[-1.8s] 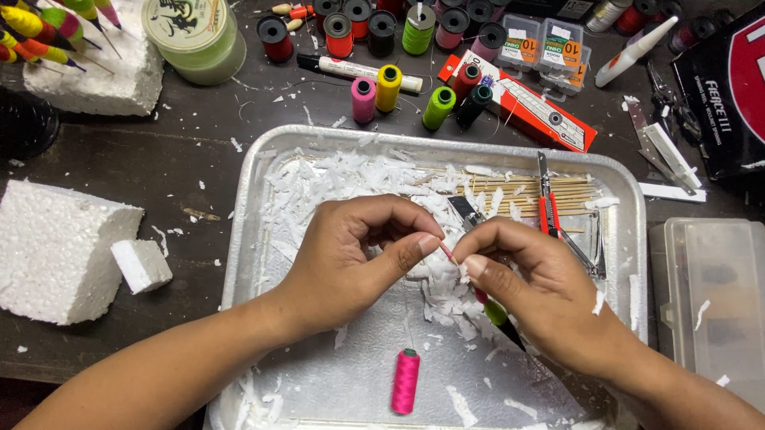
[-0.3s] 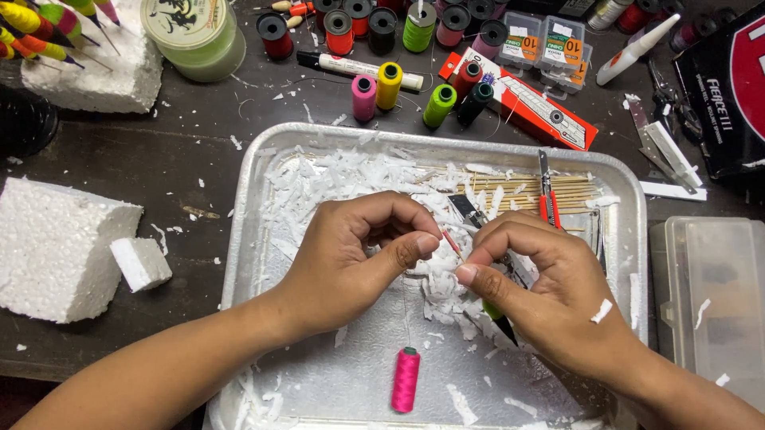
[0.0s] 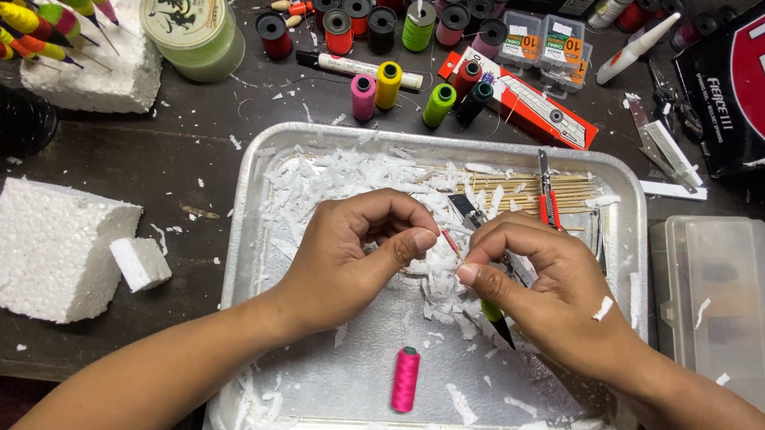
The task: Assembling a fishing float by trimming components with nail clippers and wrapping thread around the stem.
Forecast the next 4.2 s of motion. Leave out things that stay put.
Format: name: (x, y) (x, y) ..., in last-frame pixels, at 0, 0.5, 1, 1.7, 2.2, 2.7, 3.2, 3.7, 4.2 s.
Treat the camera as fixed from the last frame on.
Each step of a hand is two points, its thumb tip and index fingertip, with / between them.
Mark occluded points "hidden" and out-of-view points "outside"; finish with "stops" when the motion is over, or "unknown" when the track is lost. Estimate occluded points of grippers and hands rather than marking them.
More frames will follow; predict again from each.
right hand: (458, 270)/(469, 276) (461, 269)/(468, 282) (461, 268)/(467, 286) (467, 261)/(451, 290) (470, 267)/(458, 301) (463, 271)/(464, 292) (455, 273)/(468, 276) (464, 269)/(473, 274) (473, 264)/(476, 273)

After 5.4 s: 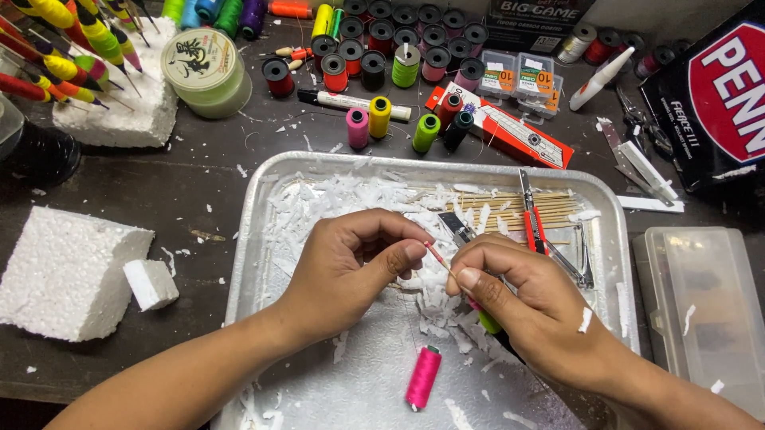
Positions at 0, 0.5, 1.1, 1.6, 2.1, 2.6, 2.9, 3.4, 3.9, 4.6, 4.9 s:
hot pink thread spool: (422, 377) (422, 377) (422, 377) (418, 368) (416, 363) (414, 354) (414, 354) (414, 354) (414, 347) stops
left hand: (423, 248)/(429, 245) (427, 250)/(427, 254) (424, 251)/(434, 237) (416, 251)/(414, 237) (417, 251)/(413, 235) (417, 249)/(412, 234) (422, 253)/(430, 247) (423, 254)/(427, 251) (423, 257)/(413, 232) stops
right hand: (462, 271)/(451, 298) (448, 287)/(458, 288) (454, 279)/(459, 286) (455, 275)/(459, 288) (457, 271)/(459, 295) (461, 270)/(448, 297) (462, 274)/(449, 304) (445, 288)/(457, 292) (453, 279)/(461, 289) (454, 278)/(457, 294) (461, 269)/(450, 293)

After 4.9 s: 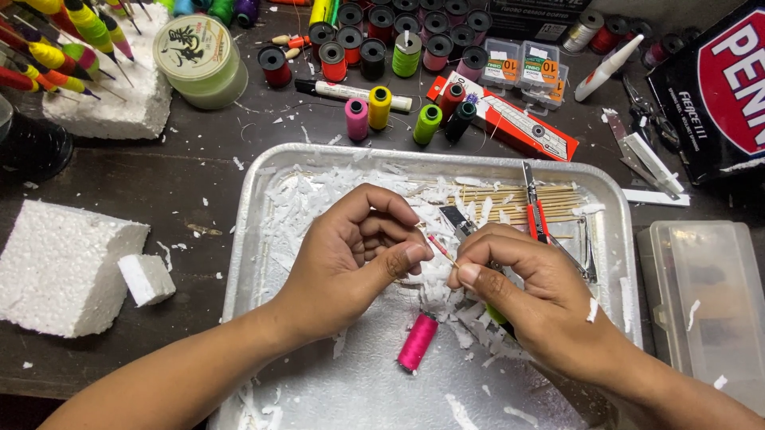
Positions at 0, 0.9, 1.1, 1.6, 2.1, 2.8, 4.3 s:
hot pink thread spool: (417, 343) (408, 325) (404, 324) (406, 325) (406, 325) (410, 326) (440, 341)
left hand: (423, 254)/(412, 226) (420, 249)/(408, 221) (424, 252)/(409, 223) (425, 250)/(435, 238) (425, 249)/(429, 243) (425, 262)/(422, 224) (425, 258)/(427, 258)
right hand: (462, 265)/(451, 288) (465, 263)/(452, 291) (465, 263)/(452, 291) (462, 270)/(452, 308) (469, 266)/(463, 269) (455, 274)/(467, 278) (459, 267)/(461, 283)

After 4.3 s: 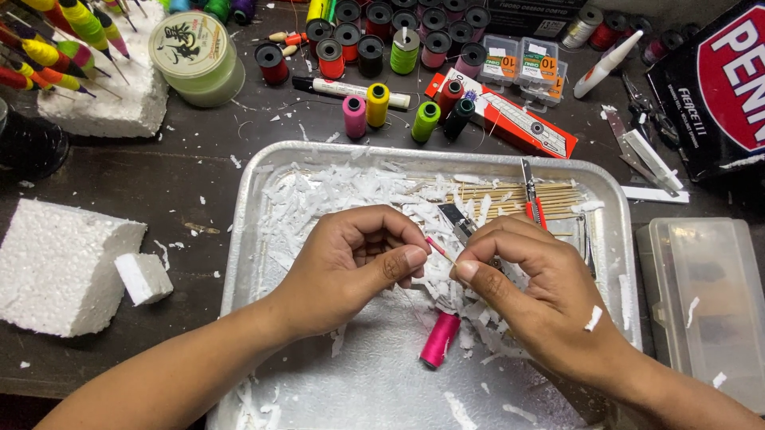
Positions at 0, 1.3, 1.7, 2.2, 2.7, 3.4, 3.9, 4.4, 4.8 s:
green, pink and black fishing float: (476, 284) (480, 292) (480, 300) (476, 295) (479, 287) (478, 288) (479, 290) (480, 298) (481, 310)
hot pink thread spool: (439, 339) (452, 351) (450, 347) (449, 345) (447, 343) (446, 338) (444, 356) (431, 411) (431, 411)
right hand: (457, 265)/(459, 282) (470, 261)/(461, 297) (464, 265)/(461, 306) (452, 280)/(465, 284) (461, 273)/(469, 279) (462, 270)/(469, 289) (469, 264)/(458, 295) (468, 270)/(461, 307) (464, 277)/(465, 319)

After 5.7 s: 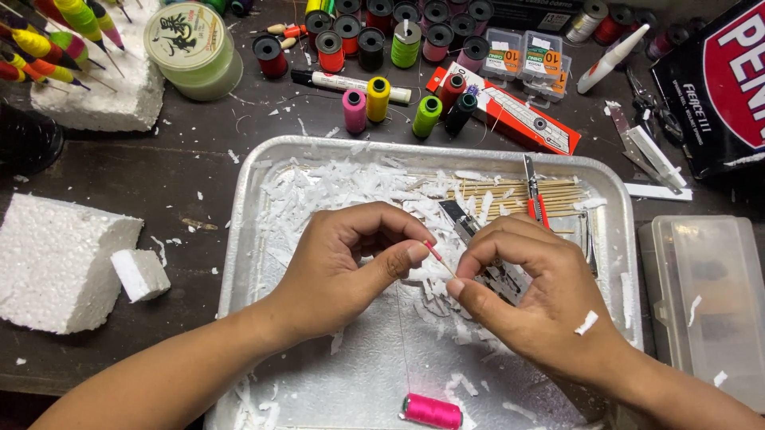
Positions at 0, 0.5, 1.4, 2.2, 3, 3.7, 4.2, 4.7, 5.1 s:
green, pink and black fishing float: (473, 296) (473, 292) (474, 290) (470, 295) (461, 301) (461, 304) (466, 301) (466, 305) (471, 316)
right hand: (449, 281)/(464, 286) (458, 272)/(461, 280) (459, 268)/(462, 279) (464, 265)/(450, 296) (448, 287)/(454, 284) (445, 284)/(453, 293) (448, 277)/(455, 292) (458, 273)/(441, 299) (459, 279)/(448, 320)

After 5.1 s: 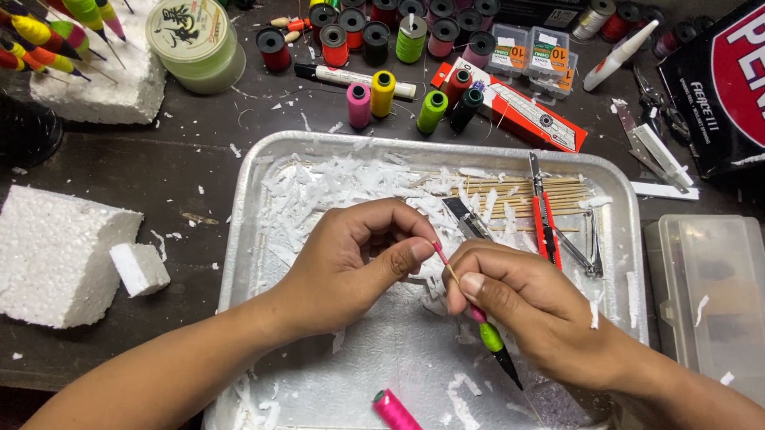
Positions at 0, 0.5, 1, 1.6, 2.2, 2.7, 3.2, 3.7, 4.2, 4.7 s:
green, pink and black fishing float: (477, 313) (475, 308) (473, 296) (472, 298) (473, 301) (472, 309) (479, 317) (471, 305) stops
right hand: (465, 275)/(453, 318) (452, 284)/(453, 284) (457, 268)/(464, 286) (462, 265)/(454, 292) (466, 265)/(454, 299) (462, 273)/(459, 315) (461, 277)/(473, 325) (440, 289)/(460, 286) (454, 280)/(466, 285) (457, 274)/(462, 285)

